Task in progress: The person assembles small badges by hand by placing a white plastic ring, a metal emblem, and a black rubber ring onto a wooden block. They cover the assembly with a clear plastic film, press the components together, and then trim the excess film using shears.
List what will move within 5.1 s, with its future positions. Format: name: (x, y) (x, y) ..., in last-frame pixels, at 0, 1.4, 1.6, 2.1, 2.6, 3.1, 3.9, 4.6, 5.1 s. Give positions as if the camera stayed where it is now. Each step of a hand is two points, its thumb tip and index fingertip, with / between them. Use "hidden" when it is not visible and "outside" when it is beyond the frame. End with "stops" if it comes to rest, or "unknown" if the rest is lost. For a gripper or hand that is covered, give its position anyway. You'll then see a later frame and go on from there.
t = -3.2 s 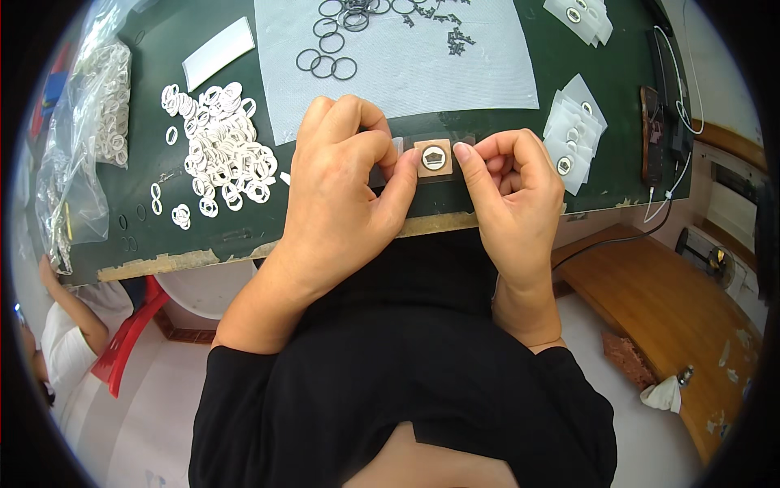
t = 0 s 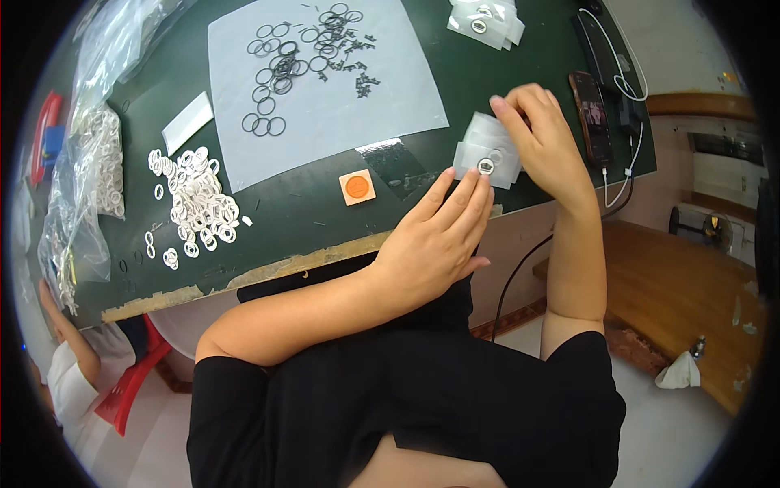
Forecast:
stack of film-covered badges: (489, 150) (490, 32) stops
crown badge on clear film: (485, 166) (487, 35) stops
black rubber ring: hidden hidden (374, 177) (363, 188) (356, 187) stops
dark crown emblem: hidden hidden hidden (298, 180) (317, 220) (341, 230) (360, 188) stops
tiny dark strip: hidden hidden hidden hidden hidden hidden hidden (298, 194) (320, 203)
left hand: (479, 261)/(484, 193) (310, 102)/(307, 85) (330, 77)/(326, 65) (292, 186)/(287, 178) (318, 229)/(331, 173) (334, 235)/(380, 125) (348, 233)/(360, 194) (288, 209)/(286, 189) (299, 201)/(298, 190)
right hand: (494, 107)/(506, 116) (363, 80)/(371, 76) (385, 167)/(393, 161) (370, 181)/(380, 177) (371, 181)/(380, 172) (359, 231)/(363, 215) (371, 187)/(382, 188) (378, 182)/(393, 173) (371, 205)/(380, 200)

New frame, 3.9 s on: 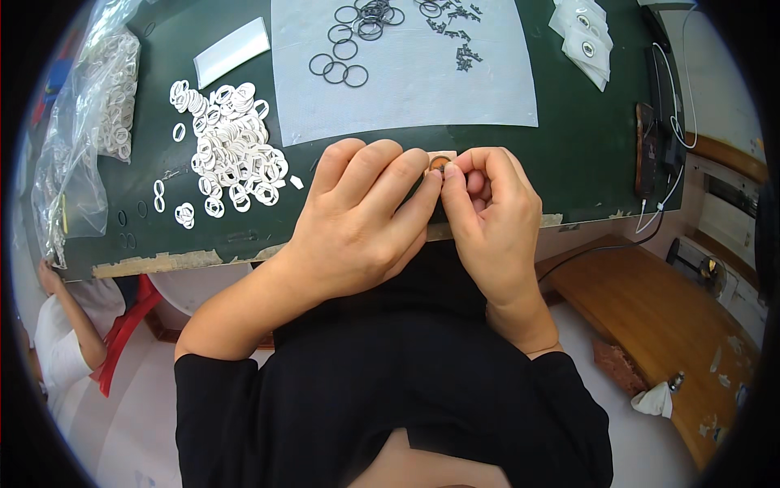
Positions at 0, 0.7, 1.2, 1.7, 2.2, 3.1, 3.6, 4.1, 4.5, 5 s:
tiny dark strip: hidden (368, 160) (397, 177) (429, 198) (442, 176) (442, 173) (441, 174) (441, 174) (441, 174) hidden
white plastic ring: hidden hidden hidden hidden hidden hidden hidden (323, 183) (419, 211) (434, 208)
left hand: (409, 212)/(439, 175) (348, 175)/(357, 153) (362, 167)/(369, 156) (396, 191)/(405, 183) (404, 203)/(428, 181) (405, 205)/(434, 174) (274, 180)/(256, 168) (303, 191)/(300, 181) (410, 217)/(435, 154) (423, 215)/(457, 145)
right hand: (445, 168)/(457, 171) (452, 164)/(468, 158) (449, 189)/(462, 187) (432, 203)/(440, 196) (454, 177)/(460, 177) (455, 177)/(462, 172) (487, 170)/(497, 175) (468, 192)/(478, 195) (440, 215)/(449, 207) (447, 208)/(452, 204)

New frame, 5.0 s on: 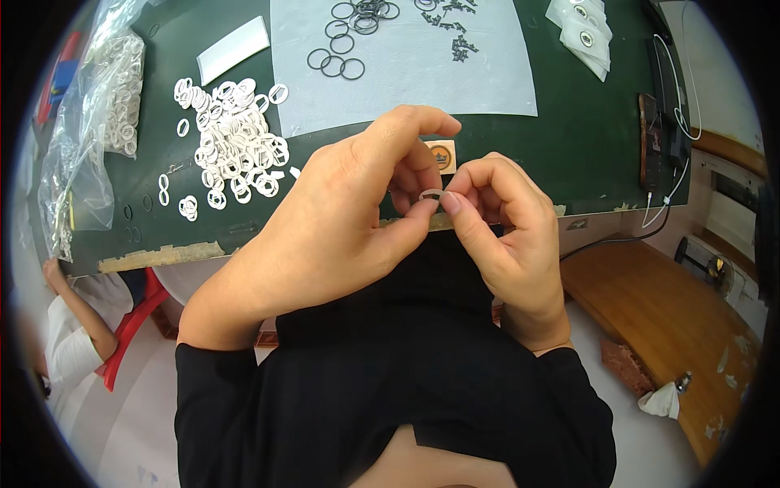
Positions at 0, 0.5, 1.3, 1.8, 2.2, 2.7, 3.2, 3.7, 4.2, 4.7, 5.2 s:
white plastic ring: (433, 198) (440, 160) stops
clear plastic film with white backing: hidden hidden hidden hidden (233, 46) (222, 36) (404, 195) (423, 197) (423, 209) (477, 219) (457, 219)
left hand: (422, 205)/(453, 133) (392, 188)/(420, 167) (401, 184)/(439, 155) (397, 185)/(434, 153) (240, 56)/(227, 19) (212, 36)/(202, 43) (409, 166)/(367, 192) (431, 173)/(396, 193) (430, 165)/(397, 192) (436, 184)/(447, 159) (441, 239)/(377, 186)
right hand: (446, 197)/(451, 193) (457, 160)/(460, 163) (453, 152)/(467, 129) (451, 154)/(460, 127) (454, 155)/(462, 129) (474, 158)/(478, 130) (424, 162)/(421, 119) (436, 175)/(435, 142) (435, 175)/(433, 147) (454, 178)/(458, 172) (532, 203)/(514, 215)

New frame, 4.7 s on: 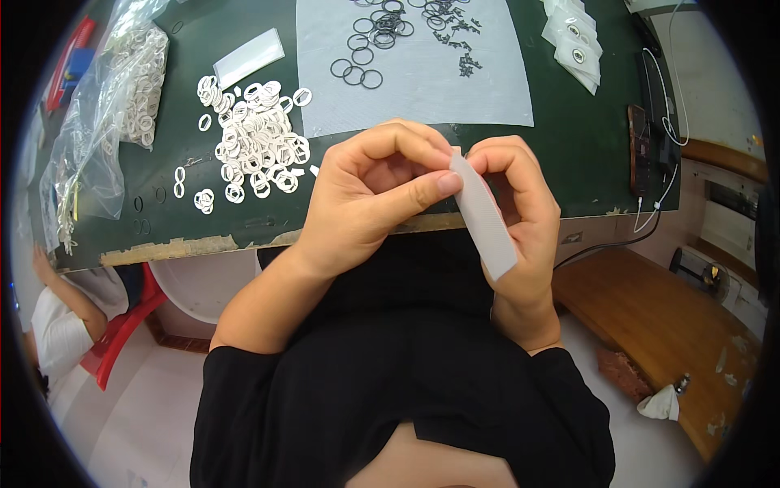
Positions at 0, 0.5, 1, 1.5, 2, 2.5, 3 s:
clear plastic film with white backing: (481, 213) (466, 211) (451, 179) (445, 167) (444, 164) (441, 160) (442, 155)
left hand: (446, 181)/(455, 160) (453, 226)/(396, 179) (428, 178)/(410, 182) (421, 168)/(396, 174) (421, 163)/(399, 170) (428, 160)/(402, 169) (417, 165)/(400, 177)
right hand: (461, 178)/(464, 172) (530, 196)/(514, 207) (478, 175)/(487, 181) (465, 165)/(478, 175) (456, 164)/(477, 173) (445, 158)/(479, 167) (462, 154)/(478, 164)

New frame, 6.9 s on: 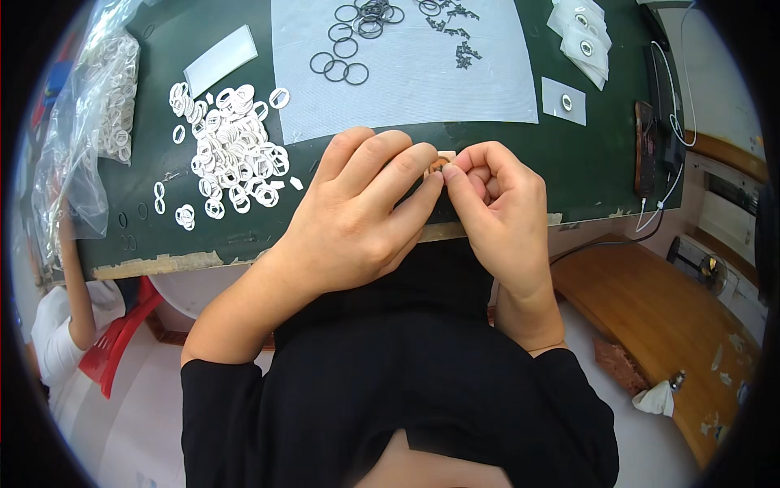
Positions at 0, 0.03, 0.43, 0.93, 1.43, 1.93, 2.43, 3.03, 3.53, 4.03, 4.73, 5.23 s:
tiny dark strip: hidden hidden hidden hidden hidden hidden hidden (405, 157) (412, 157) (429, 204) (446, 223) (441, 175)
left hand: (406, 206)/(438, 175) (406, 206)/(438, 174) (408, 202)/(440, 173) outside outside outside (356, 163)/(358, 154) (381, 162)/(386, 153) (392, 156)/(390, 154) (396, 208)/(398, 205) (415, 231)/(421, 221) (403, 210)/(430, 181)
right hand: (447, 169)/(455, 174) (447, 169)/(455, 174) (451, 160)/(466, 154) (489, 74)/(499, 66) (481, 81)/(492, 70) outside (442, 86)/(448, 77) (415, 159)/(426, 151) (423, 158)/(433, 147) (446, 215)/(454, 200) (458, 219)/(460, 218) (450, 172)/(459, 176)

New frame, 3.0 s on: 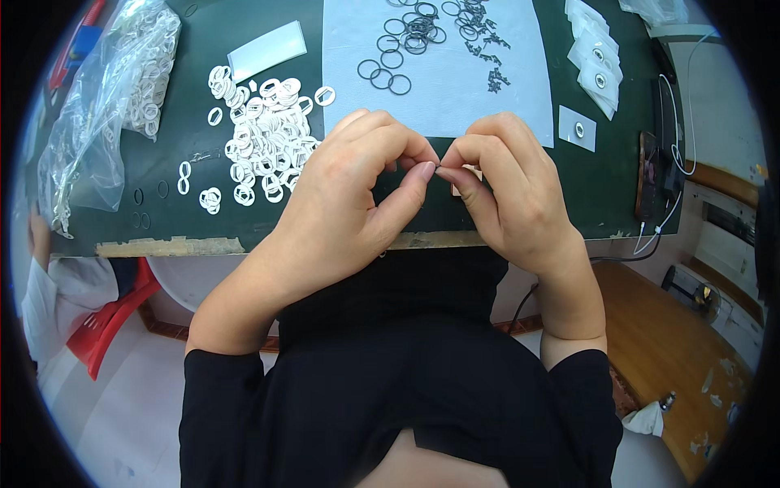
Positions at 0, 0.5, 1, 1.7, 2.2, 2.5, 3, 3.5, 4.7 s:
tiny dark strip: (438, 166) (444, 166) (456, 210) (469, 229) (464, 186) (465, 187) (471, 185) (471, 185) hidden
left hand: (415, 168)/(421, 160) (426, 164)/(425, 161) (426, 211)/(428, 209) (440, 235)/(447, 225) (426, 216)/(455, 191) (423, 216)/(456, 190) (435, 214)/(462, 186) (311, 168)/(302, 152) (470, 226)/(511, 187)
right hand: (447, 169)/(459, 161) (453, 169)/(466, 159) (471, 221)/(479, 208) (480, 226)/(481, 226) (472, 184)/(479, 190) (471, 186)/(477, 189) (501, 187)/(512, 182) (510, 185)/(515, 193) (476, 218)/(476, 217)

